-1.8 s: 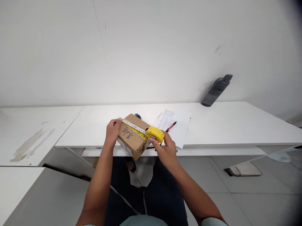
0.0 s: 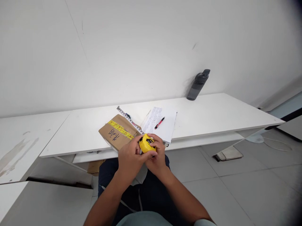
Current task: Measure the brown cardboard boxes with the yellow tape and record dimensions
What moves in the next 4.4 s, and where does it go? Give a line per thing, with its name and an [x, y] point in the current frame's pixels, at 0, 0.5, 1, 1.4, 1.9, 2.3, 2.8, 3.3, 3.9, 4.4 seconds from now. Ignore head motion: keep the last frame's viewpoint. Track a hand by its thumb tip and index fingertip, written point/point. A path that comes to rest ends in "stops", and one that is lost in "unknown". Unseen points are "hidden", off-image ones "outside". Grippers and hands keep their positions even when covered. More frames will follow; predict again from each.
small brown cardboard box with yellow packing tape: [118, 132] [118, 132] [118, 132] [118, 132] [118, 132] [118, 132] [118, 138] [108, 134] [101, 140] [101, 140]
yellow tape measure: [147, 144] [144, 143] [145, 154] [140, 165] [148, 148] [142, 144] [150, 122] [136, 128] [126, 145] [131, 130]
left hand: [154, 148]/[144, 137] [149, 147]/[139, 139] [133, 146]/[132, 143] [127, 146]/[122, 155] [114, 120]/[108, 126] [102, 117]/[100, 124] [114, 137]/[103, 133] [119, 148]/[106, 141] [110, 139]/[110, 151] [101, 119]/[98, 127]
right hand: [143, 151]/[150, 145] [141, 149]/[147, 145] [139, 158]/[149, 152] [133, 176]/[137, 158] [139, 151]/[144, 142] [137, 150]/[140, 140] [150, 122]/[151, 122] [134, 127]/[136, 125] [124, 159]/[127, 138] [127, 132]/[130, 127]

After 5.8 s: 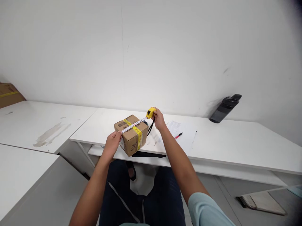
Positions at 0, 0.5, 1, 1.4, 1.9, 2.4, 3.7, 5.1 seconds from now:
small brown cardboard box with yellow packing tape: [132, 134] [132, 134] [132, 134] [130, 135] [131, 128] [139, 132] [137, 133] [131, 128]
yellow tape measure: [151, 113] [147, 117] [150, 115] [135, 116] [141, 123] [150, 136] [148, 133] [137, 123]
red and black pen: [178, 136] [178, 136] [178, 136] [178, 136] [178, 136] [178, 136] [178, 136] [178, 128]
left hand: [122, 131]/[120, 138] [122, 131]/[119, 137] [119, 126]/[117, 133] [114, 112]/[118, 116] [121, 130]/[125, 128] [136, 108]/[137, 114] [134, 114]/[130, 118] [121, 116]/[123, 112]
right hand: [153, 110]/[150, 109] [151, 115]/[148, 112] [153, 114]/[151, 109] [137, 118]/[138, 112] [146, 124]/[144, 118] [150, 142]/[155, 135] [162, 135]/[167, 124] [175, 126]/[174, 132]

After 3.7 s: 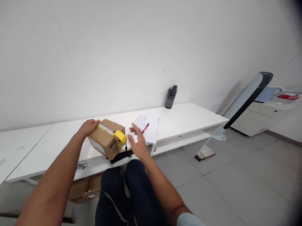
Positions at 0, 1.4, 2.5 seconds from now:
small brown cardboard box with yellow packing tape: [107, 139] [99, 136] [102, 132]
yellow tape measure: [120, 136] [107, 129] [112, 126]
left hand: [101, 121]/[97, 127] [86, 128]/[88, 123] [87, 127]/[88, 123]
right hand: [130, 133]/[133, 122] [142, 122]/[143, 128] [143, 122]/[144, 127]

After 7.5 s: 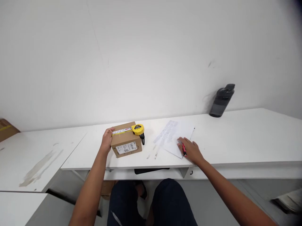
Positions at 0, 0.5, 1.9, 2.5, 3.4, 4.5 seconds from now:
small brown cardboard box with yellow packing tape: [126, 139] [127, 141] [128, 144] stops
yellow tape measure: [138, 129] [140, 132] [143, 136] [143, 136] [142, 132] [144, 128]
red and black pen: [184, 149] [184, 150] [184, 149] [183, 149] [151, 133] [150, 130]
right hand: [179, 144]/[176, 141] [179, 144]/[177, 141] [179, 144]/[177, 142] [179, 144]/[177, 142] [143, 135]/[139, 130] [149, 129]/[144, 126]

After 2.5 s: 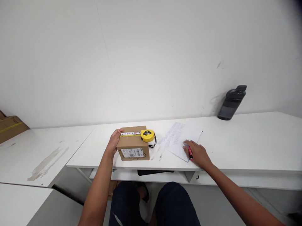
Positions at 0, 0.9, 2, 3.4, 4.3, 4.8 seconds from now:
yellow tape measure: [148, 136] [147, 132] [149, 128] [152, 136] [154, 144] [159, 140]
red and black pen: [190, 152] [157, 133] [155, 131] [156, 138] [158, 148] [164, 145]
right hand: [185, 146]/[183, 144] [148, 134]/[144, 130] [154, 129]/[150, 126] [148, 139]/[152, 134] [151, 145]/[154, 141] [157, 141]/[162, 136]

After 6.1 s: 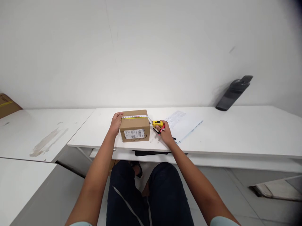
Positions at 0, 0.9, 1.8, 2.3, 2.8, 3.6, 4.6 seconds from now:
small brown cardboard box with yellow packing tape: [134, 126] [139, 135] [135, 135] [138, 133] [141, 134] stops
yellow tape measure: [158, 124] [143, 123] [141, 124] [162, 129] [161, 135] [162, 129] [179, 138]
red and black pen: [162, 129] [148, 125] [146, 130] [167, 137] [166, 145] [166, 137] [190, 149]
left hand: [122, 116]/[122, 115] [125, 122]/[126, 120] [125, 120]/[121, 127] [126, 119]/[122, 126] [137, 119]/[127, 126] [135, 118]/[132, 122] [129, 135]/[127, 121]
right hand: [157, 126]/[160, 121] [142, 124]/[142, 115] [140, 127]/[141, 119] [159, 132]/[161, 124] [159, 138]/[162, 129] [161, 132]/[164, 123] [186, 136]/[183, 135]

